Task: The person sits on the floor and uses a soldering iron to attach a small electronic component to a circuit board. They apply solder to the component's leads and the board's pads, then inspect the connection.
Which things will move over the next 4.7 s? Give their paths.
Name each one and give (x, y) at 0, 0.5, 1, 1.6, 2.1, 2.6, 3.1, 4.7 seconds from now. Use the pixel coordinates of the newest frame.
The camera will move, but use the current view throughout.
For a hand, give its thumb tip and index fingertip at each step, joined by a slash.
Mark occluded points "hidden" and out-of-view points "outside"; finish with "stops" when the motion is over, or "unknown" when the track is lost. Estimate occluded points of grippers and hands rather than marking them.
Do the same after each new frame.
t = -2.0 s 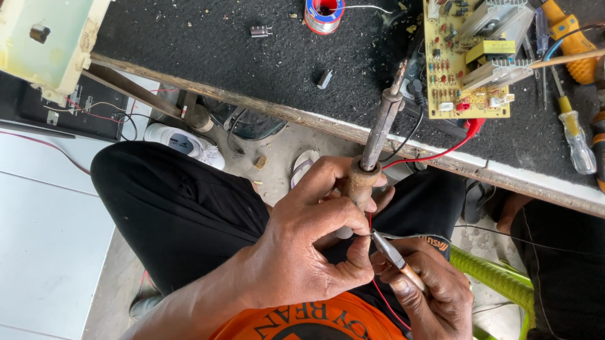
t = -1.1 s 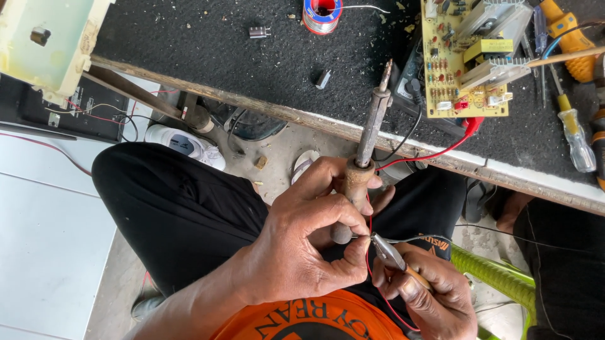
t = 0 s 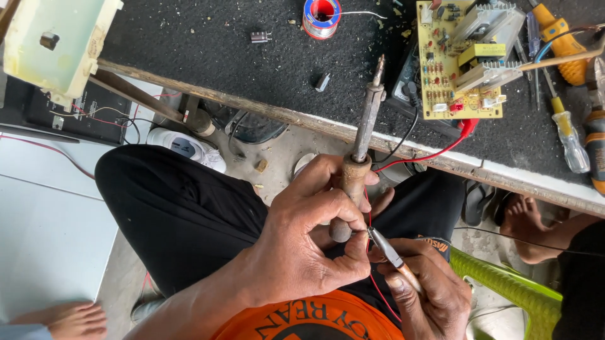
wooden-handled soldering iron: (357, 161) (359, 162) (358, 162) (359, 161) (361, 161) (363, 162) (370, 150) (398, 120)
orange needle-nose pliers: (398, 263) (400, 264) (401, 264) (406, 265) (410, 270) (414, 273) (549, 203) outside
tiny electronic component with wire leads: (365, 230) (367, 230) (368, 229) (369, 228) (371, 229) (374, 230) (391, 222) (422, 195)
left hand: (364, 230)/(356, 234) (364, 230)/(360, 235) (358, 231)/(358, 236) (365, 228)/(361, 233) (366, 224)/(366, 232) (373, 231)/(367, 232) (379, 227)/(381, 228) (411, 200)/(412, 197)
right hand: (392, 271)/(379, 271) (392, 270)/(379, 266) (392, 271)/(379, 266) (393, 269)/(380, 273) (400, 277)/(391, 284) (401, 282)/(376, 286) (524, 203)/(515, 212) outside

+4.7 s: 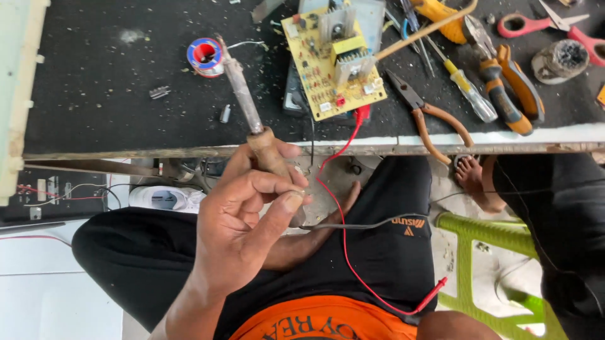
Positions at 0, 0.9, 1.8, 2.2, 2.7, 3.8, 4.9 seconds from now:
wooden-handled soldering iron: (260, 135) (333, 141) (418, 41) (436, 20) (454, 52) (451, 45) (425, 160)
yellow circuit board with heatsinks: (333, 59) (333, 59) (338, 55) (330, 57) (354, 63) (335, 72) (337, 67)
tiny electronic component with wire leads: (305, 194) (362, 197) hidden hidden hidden (382, 103) (366, 98)
left hand: (294, 201)/(301, 197) (348, 200)/(350, 199) (308, 60)/(311, 62) (295, 88)/(291, 93) (371, 92)/(363, 96) (378, 98)/(374, 100) (365, 96)/(363, 100)
right hand: outside (319, 221)/(355, 193) (378, 106)/(415, 93) (399, 89)/(421, 78) (390, 116)/(432, 102) (385, 110)/(409, 102) (433, 205)/(441, 175)

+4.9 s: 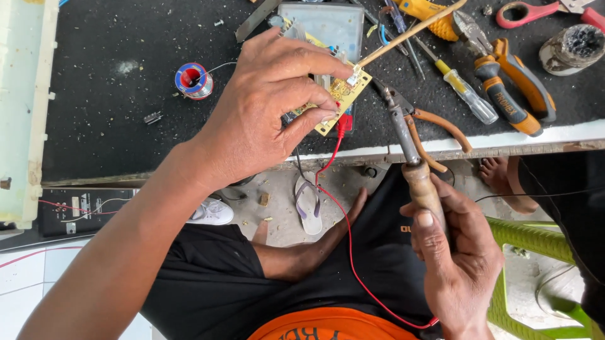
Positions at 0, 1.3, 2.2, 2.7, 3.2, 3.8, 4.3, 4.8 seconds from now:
wooden-handled soldering iron: (415, 167) (382, 177) (382, 177) (383, 177) (382, 176) (383, 176) (382, 175) (376, 176)
left hand: (338, 107)/(334, 112) (336, 103)/(330, 114) (330, 101)/(326, 115) stops
right hand: (424, 215)/(434, 182) (404, 222)/(403, 190) (405, 219)/(400, 188) (406, 220)/(403, 189) (407, 218)/(402, 188) (406, 219)/(403, 188) (404, 219)/(401, 188) (397, 221)/(396, 191)

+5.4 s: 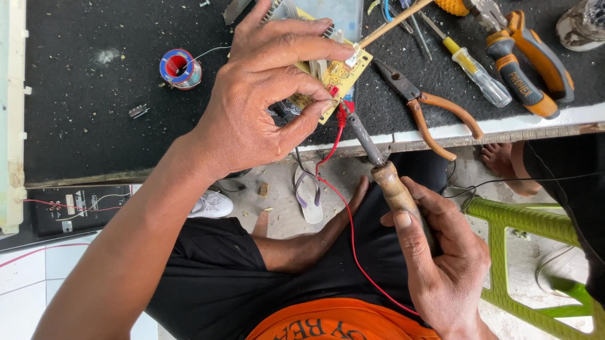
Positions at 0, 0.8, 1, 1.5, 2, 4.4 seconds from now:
wooden-handled soldering iron: (383, 168) (380, 167) (392, 166) (381, 165) (407, 161) hidden
yellow circuit board with heatsinks: (312, 64) (310, 65) (310, 65) (311, 65) (310, 65) (284, 62)
right hand: (402, 216)/(408, 184) (400, 213)/(408, 181) (410, 212)/(418, 182) (402, 210)/(411, 180) (426, 208)/(436, 177) (476, 66)/(501, 29)

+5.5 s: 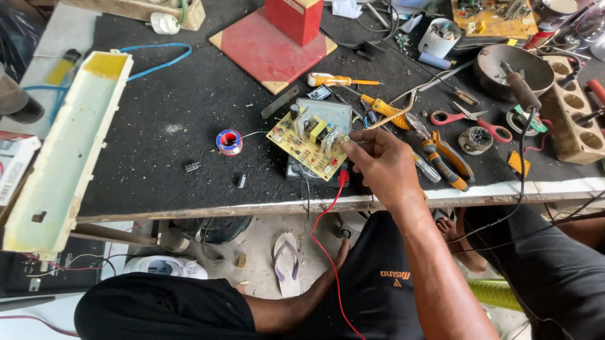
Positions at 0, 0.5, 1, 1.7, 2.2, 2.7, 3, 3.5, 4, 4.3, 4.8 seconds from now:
yellow circuit board with heatsinks: (310, 139) (314, 141) (310, 146) (221, 271) (221, 267) (223, 268) (227, 264) (230, 262) (228, 266) stops
tiny electronic component with wire leads: hidden hidden hidden hidden (267, 321) (268, 316) (271, 311) (267, 311) (266, 309) (266, 307) hidden
right hand: (345, 146)/(349, 143) (350, 149)/(352, 142) (355, 160)/(349, 157) (304, 280)/(300, 252) (269, 332)/(278, 317) (274, 322)/(278, 313) (275, 314)/(279, 310) (273, 312)/(274, 310) (271, 311)/(268, 312) (272, 311)/(278, 307) (264, 312)/(263, 314)

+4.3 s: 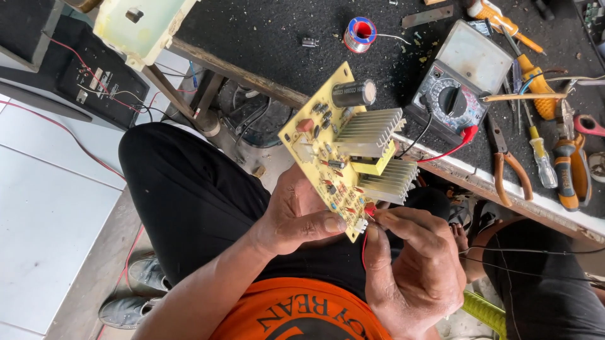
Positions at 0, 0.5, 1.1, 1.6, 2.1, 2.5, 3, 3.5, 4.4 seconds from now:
yellow circuit board with heatsinks: (340, 153) (352, 155) (356, 159) (353, 161) (356, 159) (374, 141) (390, 136) (393, 137) (396, 138)
tiny electronic component with wire leads: (370, 218) hidden hidden hidden hidden (396, 210) (406, 209) hidden hidden
left hand: (342, 219)/(316, 118) (347, 230)/(338, 146) (351, 232)/(355, 151) (348, 229)/(349, 155) (351, 226)/(350, 152) (361, 213)/(351, 111) (375, 214)/(366, 104) (374, 221)/(369, 116) (372, 221)/(376, 119)
right hand: (374, 224)/(388, 223) (375, 222)/(379, 223) (373, 217)/(380, 212) (377, 213)/(378, 215) (374, 221)/(374, 212) (403, 218)/(415, 218) (412, 213)/(420, 219) (410, 213)/(419, 219) (405, 217)/(417, 217)

